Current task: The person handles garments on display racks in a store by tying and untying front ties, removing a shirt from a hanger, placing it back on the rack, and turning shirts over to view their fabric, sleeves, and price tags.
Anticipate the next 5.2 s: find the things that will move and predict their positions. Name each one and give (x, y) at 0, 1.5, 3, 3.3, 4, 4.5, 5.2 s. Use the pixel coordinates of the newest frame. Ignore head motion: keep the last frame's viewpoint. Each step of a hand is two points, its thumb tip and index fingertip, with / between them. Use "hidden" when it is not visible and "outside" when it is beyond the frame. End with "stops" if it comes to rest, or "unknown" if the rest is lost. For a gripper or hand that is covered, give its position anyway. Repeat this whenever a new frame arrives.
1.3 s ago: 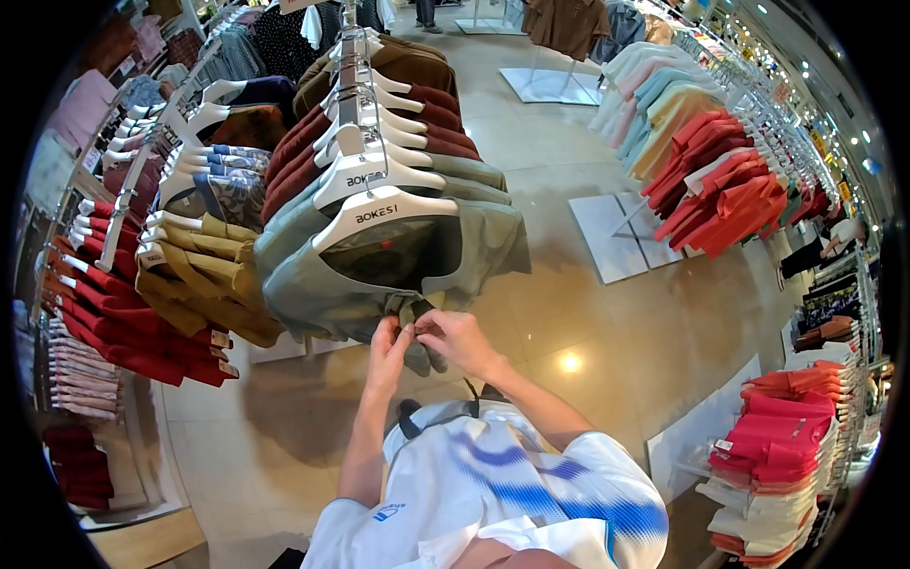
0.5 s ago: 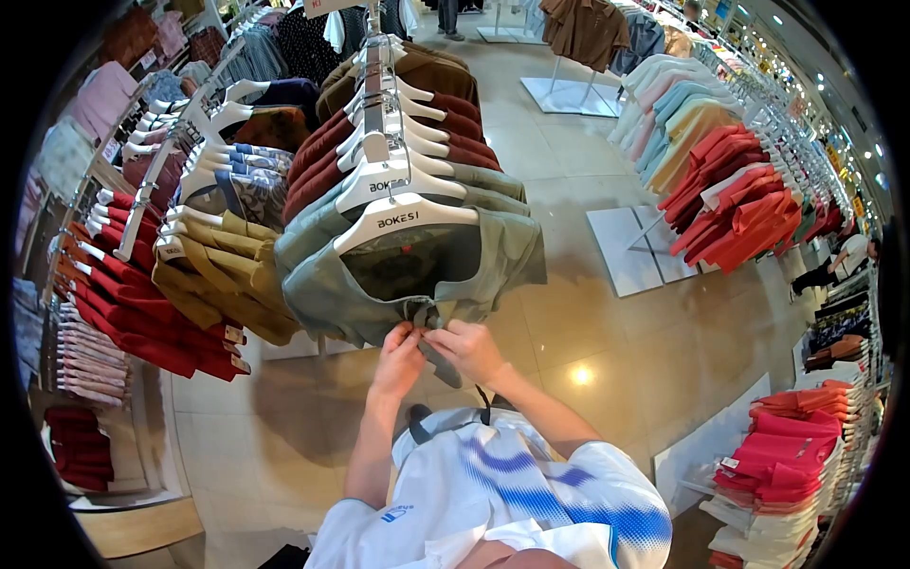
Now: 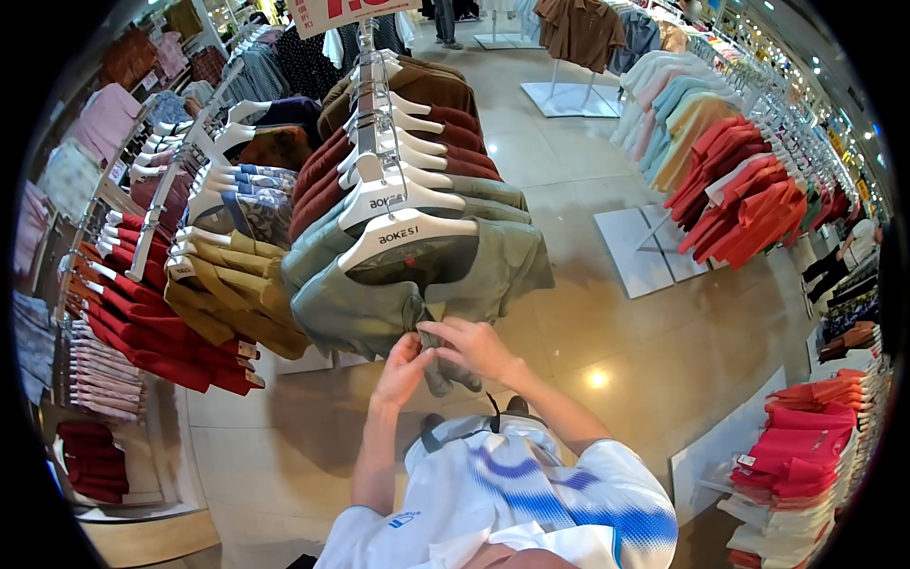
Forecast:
left hand: (430, 348)/(430, 336) (421, 345)/(425, 339) (449, 355)/(431, 342) (418, 334)/(413, 333) (408, 376)/(396, 376) (414, 373)/(416, 370) (411, 368)/(409, 365)
right hand: (438, 352)/(428, 328) (437, 345)/(434, 340) (453, 342)/(454, 329) (462, 338)/(458, 332) (448, 361)/(451, 350) (438, 368)/(439, 364) (423, 334)/(433, 322)

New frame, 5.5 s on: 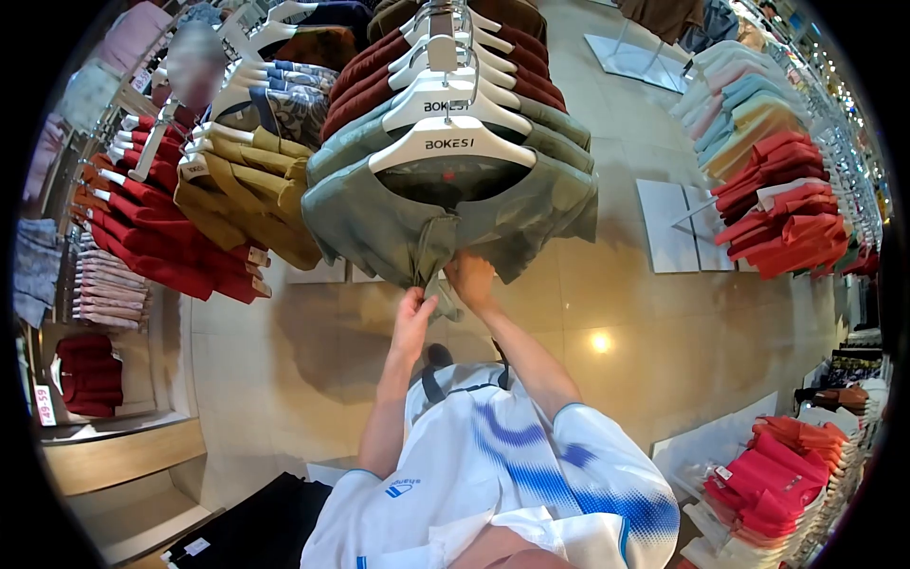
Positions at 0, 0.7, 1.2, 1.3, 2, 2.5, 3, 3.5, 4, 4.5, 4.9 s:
sage green tie-front blouse: (441, 235) (452, 233) (460, 248) (464, 253) (463, 249) (461, 243) (462, 243) (457, 235) (452, 225) (448, 230) (443, 233)
left hand: (436, 295)/(434, 294) (461, 298)/(457, 298) (454, 306)/(454, 304) (451, 304)/(451, 302) (445, 318)/(448, 312) (450, 308)/(449, 302) (452, 306)/(446, 299) (450, 306)/(447, 294) (447, 320)/(441, 312) (421, 292)/(426, 296) (421, 291)/(423, 293)
right hand: (446, 263)/(457, 256) (471, 312)/(476, 304) (460, 320)/(469, 310) (459, 319)/(468, 309) (451, 323)/(459, 305) (452, 309)/(464, 298) (456, 304)/(466, 295) (459, 307)/(461, 299) (479, 261)/(479, 255) (479, 257)/(483, 251) (442, 299)/(452, 288)

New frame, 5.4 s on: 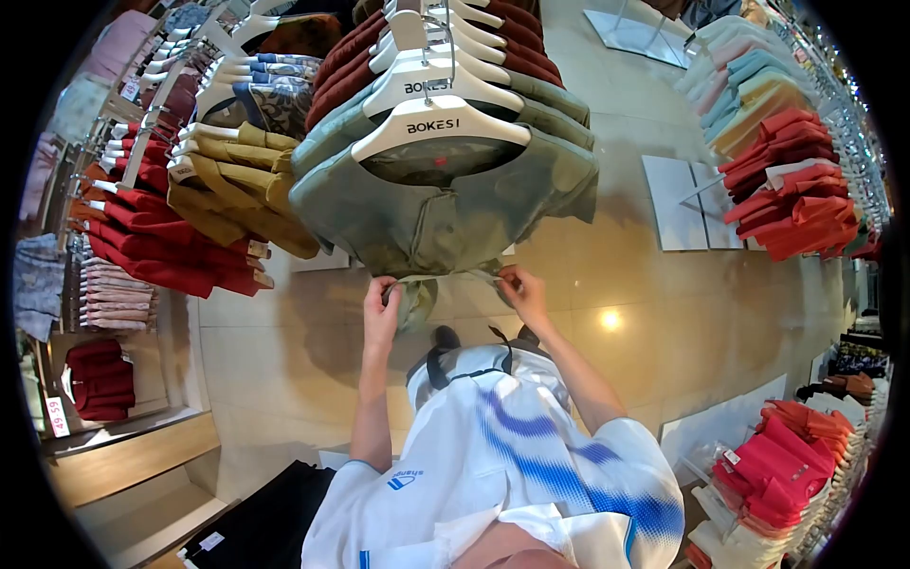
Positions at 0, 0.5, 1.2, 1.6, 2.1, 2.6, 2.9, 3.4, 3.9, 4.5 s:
left hand: (398, 283)/(396, 282) (423, 297)/(419, 296) (437, 310)/(433, 313) (424, 278)/(423, 275) (453, 289)/(456, 289) (454, 287)/(455, 289) (457, 293)/(457, 292) (458, 303)/(459, 300) (454, 298)/(458, 293) (442, 287)/(444, 290)
right hand: (498, 282)/(502, 272) (501, 296)/(501, 287) (514, 282)/(514, 275) (481, 315)/(475, 308) (474, 305)/(471, 303) (475, 301)/(473, 299) (474, 303)/(475, 299) (476, 301)/(476, 289) (471, 297)/(473, 285) (466, 293)/(461, 284)

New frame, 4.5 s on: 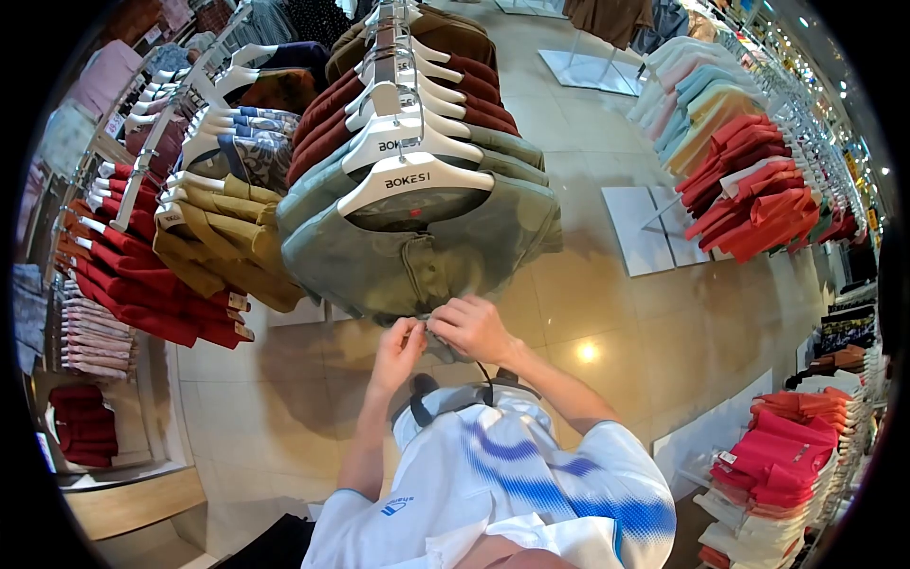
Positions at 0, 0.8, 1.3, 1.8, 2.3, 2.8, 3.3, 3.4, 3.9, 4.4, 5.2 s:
left hand: (421, 328)/(423, 330) (417, 319)/(416, 317) (417, 319)/(417, 322) (417, 329)/(418, 323) (403, 345)/(400, 347) (407, 352)/(399, 355) (406, 347)/(402, 349) (413, 344)/(409, 346) (421, 334)/(418, 336) (429, 332)/(425, 333) (428, 326)/(423, 327)
right hand: (443, 331)/(438, 323) (440, 320)/(436, 316) (447, 286)/(452, 275) (453, 338)/(455, 331) (488, 319)/(485, 314) (480, 334)/(483, 321) (463, 338)/(459, 330) (454, 345)/(450, 336) (454, 344)/(447, 335) (443, 339)/(437, 338) (438, 341)/(437, 332)

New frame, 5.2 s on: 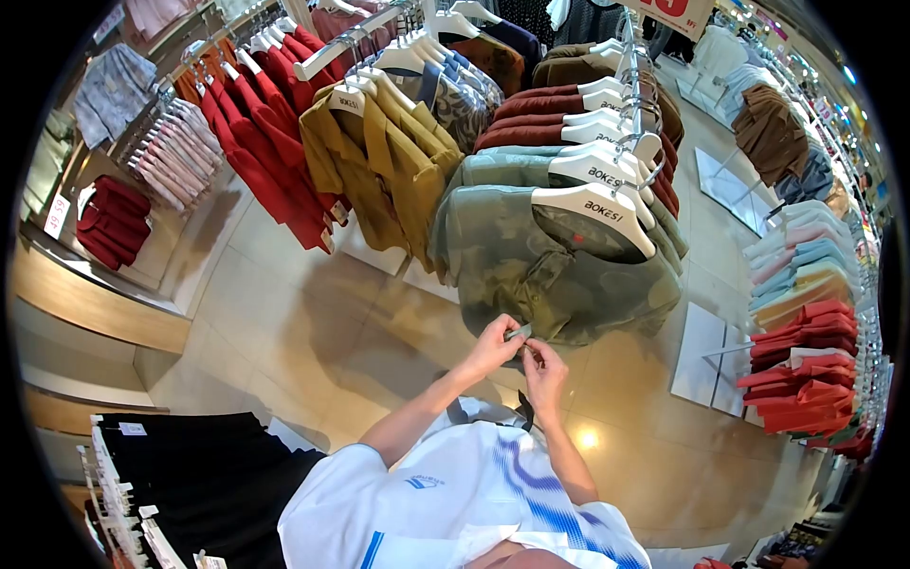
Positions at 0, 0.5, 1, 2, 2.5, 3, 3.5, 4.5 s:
left hand: (525, 335)/(520, 333) (528, 339)/(526, 331) (529, 334)/(526, 323) (533, 340)/(530, 333) (526, 345)/(536, 336) (528, 345)/(531, 335) (534, 341)/(537, 328) (520, 308)/(521, 307)
right hand: (527, 352)/(530, 344) (536, 353)/(536, 344) (542, 345)/(549, 338) (541, 343)/(547, 342) (543, 346)/(551, 342) (539, 346)/(546, 337) (542, 344)/(546, 337) (572, 365)/(574, 345)

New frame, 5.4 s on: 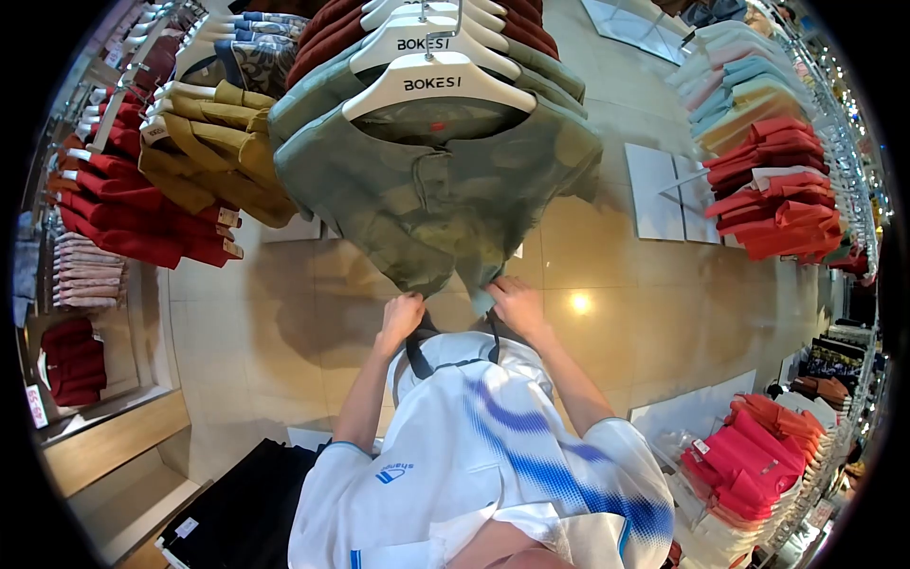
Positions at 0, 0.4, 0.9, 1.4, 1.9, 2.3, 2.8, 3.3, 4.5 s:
sage green tie-front blouse: (438, 195) (436, 193) (446, 196) (445, 191) (442, 187) (445, 191) (449, 197) (463, 198) (463, 198)
left hand: (425, 304)/(417, 304) (396, 275)/(393, 285) (369, 196)/(369, 203) (369, 192)/(369, 196) (363, 225)/(370, 221) (385, 247)/(384, 265) (403, 285)/(401, 296) (427, 302)/(421, 306) (603, 111)/(599, 117)
right hand: (500, 299)/(490, 287) (503, 248)/(500, 248) (544, 197)/(518, 198) (551, 196)/(523, 195) (521, 243)/(504, 241) (497, 249)/(499, 262) (493, 285)/(497, 285) (568, 311)/(573, 321) (619, 124)/(617, 128)

